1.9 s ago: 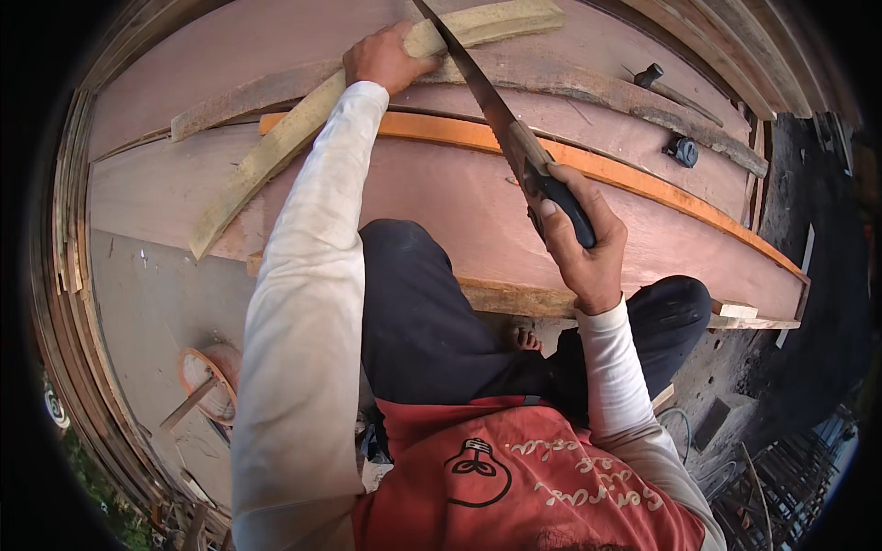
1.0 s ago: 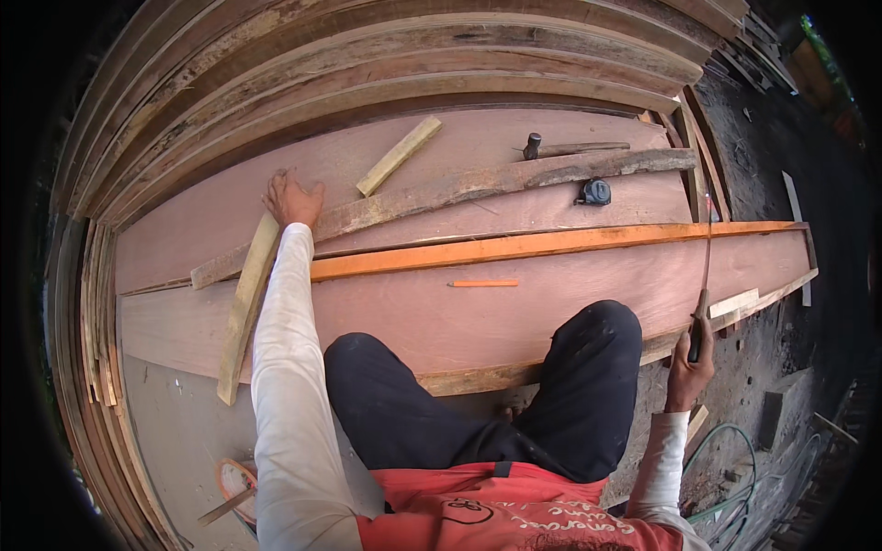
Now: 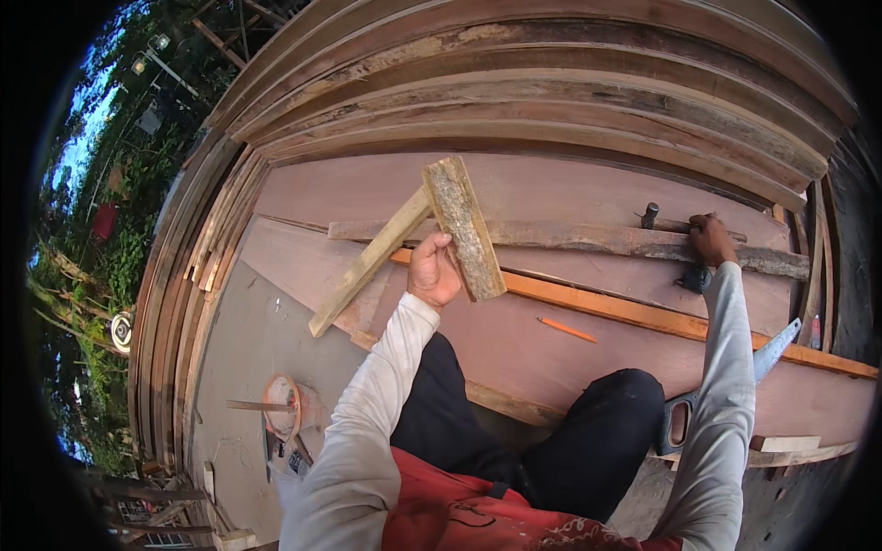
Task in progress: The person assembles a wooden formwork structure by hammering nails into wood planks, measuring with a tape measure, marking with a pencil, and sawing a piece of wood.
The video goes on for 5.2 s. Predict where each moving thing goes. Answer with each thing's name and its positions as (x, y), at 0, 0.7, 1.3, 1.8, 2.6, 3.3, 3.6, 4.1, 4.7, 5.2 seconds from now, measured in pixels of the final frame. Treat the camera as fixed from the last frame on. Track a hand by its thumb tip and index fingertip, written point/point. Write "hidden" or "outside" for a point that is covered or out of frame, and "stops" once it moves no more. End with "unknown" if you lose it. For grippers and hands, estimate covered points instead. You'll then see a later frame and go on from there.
short wood block: (464, 229) (408, 312) (415, 294) (398, 276) (365, 251) (387, 284) (402, 292) (394, 287) stops
ball-peen hammer: (681, 226) (694, 225) (702, 207) (567, 245) (528, 294) (529, 307) (531, 310) (471, 309) (432, 293) (418, 299)
left hand: (446, 232)/(464, 218) (397, 341)/(388, 326) (426, 314)/(415, 300) (417, 290)/(405, 280) (388, 267)/(375, 249) (408, 293)/(400, 276) (418, 304)/(414, 287) (413, 304)/(402, 291) (415, 304)/(402, 291) (410, 313)/(397, 308)
right hand: (694, 230)/(692, 216) (709, 225)/(705, 223) (709, 202)/(715, 202) (575, 265)/(594, 277) (540, 315)/(562, 319) (542, 327)/(565, 324) (545, 330)/(565, 323) (474, 314)/(479, 323) (428, 294)/(433, 303) (414, 283)/(410, 288)

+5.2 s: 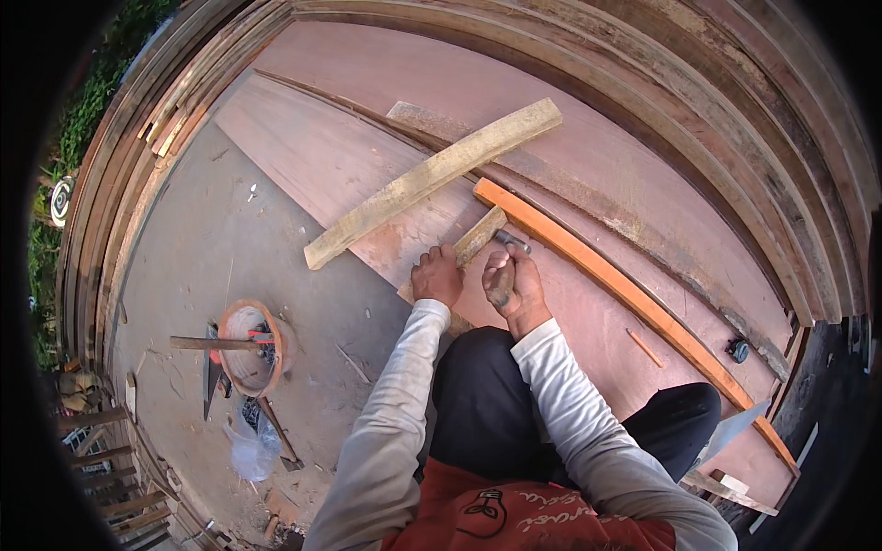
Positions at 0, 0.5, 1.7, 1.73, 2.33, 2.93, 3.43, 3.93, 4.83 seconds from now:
short wood block: (471, 241) (459, 231) (458, 227) (459, 225) (452, 227) (447, 230) (446, 230) (438, 221) (445, 241)
ball-peen hammer: (503, 264) (478, 258) (480, 304) (478, 303) (462, 303) (494, 243) (482, 238) (605, 230) (697, 252)
left hand: (461, 268)/(446, 255) (448, 265)/(433, 254) (453, 252)/(439, 235) (450, 256)/(438, 237) (442, 256)/(431, 238) (446, 252)/(430, 238) (443, 252)/(425, 236) (438, 245)/(420, 218) (477, 312)/(472, 308)
right hand: (503, 243)/(496, 247) (482, 235)/(475, 244) (489, 317)/(495, 309) (485, 317)/(491, 310) (471, 317)/(482, 313) (495, 262)/(503, 262) (482, 254)/(496, 253) (623, 261)/(628, 245) (652, 272)/(666, 256)

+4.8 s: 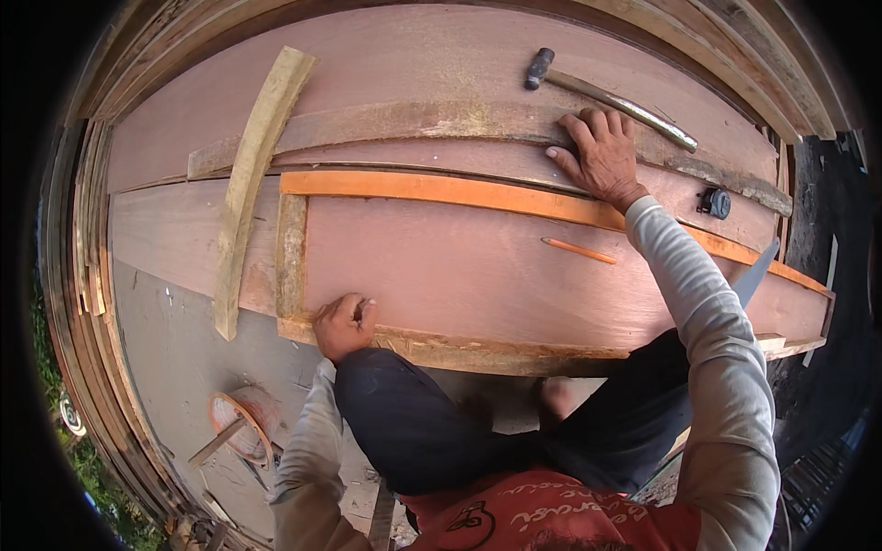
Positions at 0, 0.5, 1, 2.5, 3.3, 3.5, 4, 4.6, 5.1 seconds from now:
pale yellow wood plank: (248, 176) (248, 176) (248, 176) (248, 209) (268, 296) (287, 290) (307, 281) (293, 306) (293, 309)
plywood formwork panel with orange rail: (531, 282) (531, 282) (531, 282) (531, 282) (531, 282) (531, 282) (531, 282) (531, 282) (451, 292)
left hand: (366, 302)/(360, 300) (380, 309)/(372, 313) (390, 304)/(379, 309) (256, 324)/(239, 307) (303, 385)/(286, 368) (308, 382)/(291, 365) (332, 358)/(313, 349) (324, 358)/(296, 353) (331, 352)/(339, 344)
right hand: (549, 150)/(561, 119) (555, 161)/(571, 127) (477, 359)/(482, 332) (428, 373)/(422, 330) (434, 374)/(428, 340) (431, 391)/(428, 352) (431, 378)/(425, 351) (382, 258)/(373, 204) (392, 218)/(387, 195)

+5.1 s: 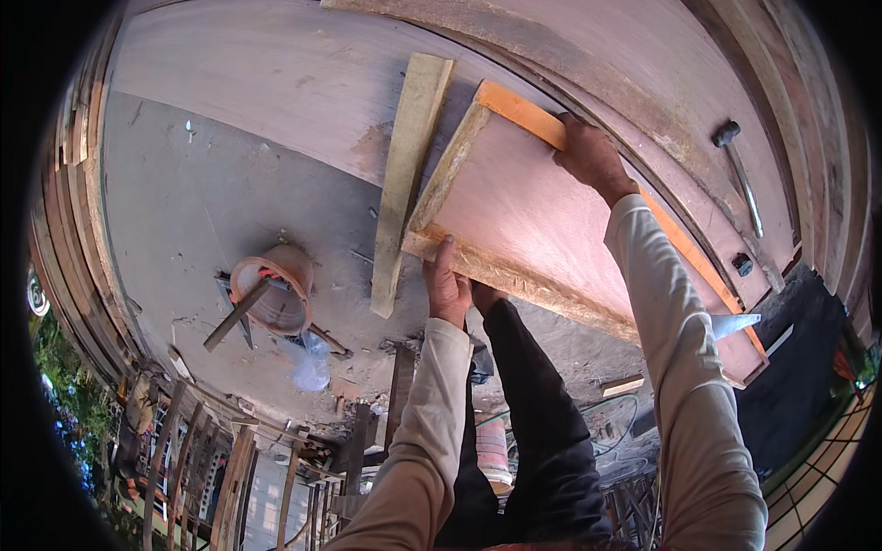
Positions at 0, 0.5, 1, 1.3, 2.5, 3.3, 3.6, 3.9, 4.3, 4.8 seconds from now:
pale yellow wood plank: (402, 179) (402, 179) (408, 174) (422, 170) (428, 170) (452, 96) stops
plywood formwork panel with orange rail: (572, 227) (608, 325) (630, 345) (655, 343) (642, 330) (588, 269) (571, 262) (582, 292) (648, 309) (617, 295)
long weathered wood plank: (627, 99) (627, 99) (627, 99) (627, 99) (627, 99) (627, 99) (627, 99) (627, 99) (627, 99) (655, 84)
left hand: (445, 242)/(434, 227) (384, 419)/(424, 353) (411, 255)/(384, 240) (421, 228)/(394, 225) (430, 223)/(399, 212) (406, 295)/(444, 268) (387, 277)/(421, 246) (366, 280)/(396, 255) (349, 288)/(378, 251) (379, 292)/(381, 270)
right hand: (563, 149)/(560, 121) (669, 244)/(672, 174) (699, 278)/(703, 202) (701, 273)/(713, 204) (697, 260)/(705, 184) (620, 206)/(617, 145) (574, 196)/(575, 148) (530, 200)/(529, 160) (506, 196)/(517, 156) (681, 199)/(709, 174)

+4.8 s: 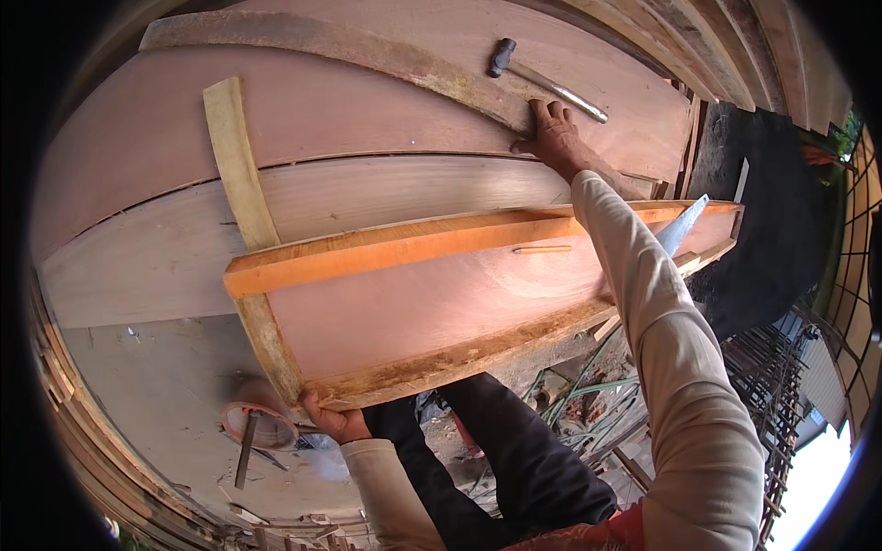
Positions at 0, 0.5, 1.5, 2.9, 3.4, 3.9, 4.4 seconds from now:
ball-peen hammer: (546, 83) (546, 83) (551, 74) (423, 413) (408, 421) (406, 419) (419, 411)
plywood formwork panel with orange rail: (482, 289) (501, 310) (483, 282) (391, 300) stops
long weathered wood plank: (420, 66) (434, 63) (337, 57) stops
left hand: (311, 388)/(308, 369) (314, 416)/(305, 391) (305, 356)/(305, 349) (427, 421)/(435, 417) (468, 376)/(470, 375) (367, 324)/(363, 321) (363, 326)/(358, 322)
right hand: (521, 144)/(535, 100) (463, 105)/(460, 57) (575, 83)/(572, 74) (432, 425)/(444, 429) (418, 435)/(430, 435) (417, 437)/(424, 434) (421, 434)/(432, 433)

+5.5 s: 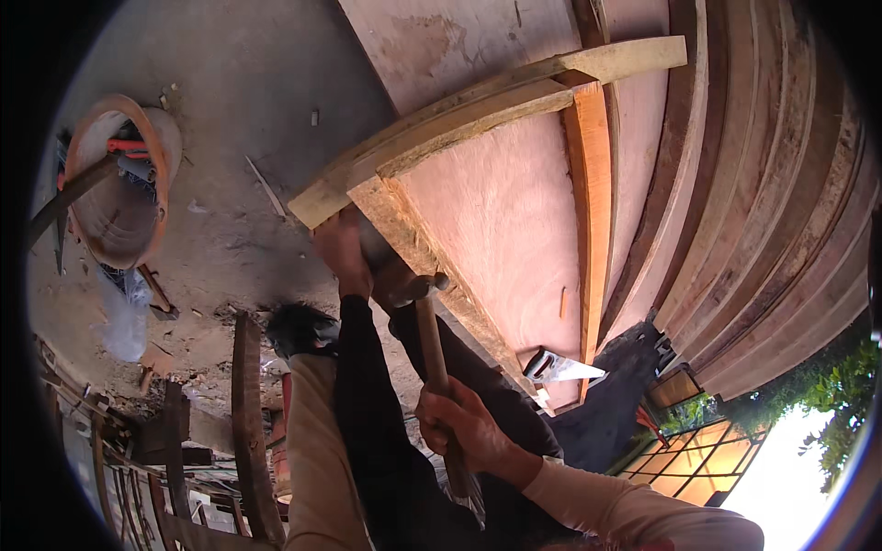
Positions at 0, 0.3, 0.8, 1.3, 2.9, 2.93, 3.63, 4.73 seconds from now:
ball-peen hammer: (436, 365) (416, 375) (524, 343) (562, 394) (699, 252) (696, 247) (683, 165) (731, 171)
small metal nails: hidden hidden (250, 344) (163, 324) (567, 60) (564, 59) (545, 72) (543, 81)
left hand: (354, 211)/(345, 202) (306, 283)/(308, 280) (254, 368)/(254, 363) (183, 342)/(177, 311) (576, 70)/(559, 60) (573, 69)/(557, 59) (556, 79)/(540, 69) (549, 85)/(538, 77)
right hand: (424, 395)/(427, 405) (400, 406)/(405, 411) (505, 357)/(502, 363) (530, 405)/(522, 395) (712, 284)/(678, 259) (710, 274)/(676, 251) (701, 173)/(664, 167) (730, 165)/(707, 158)

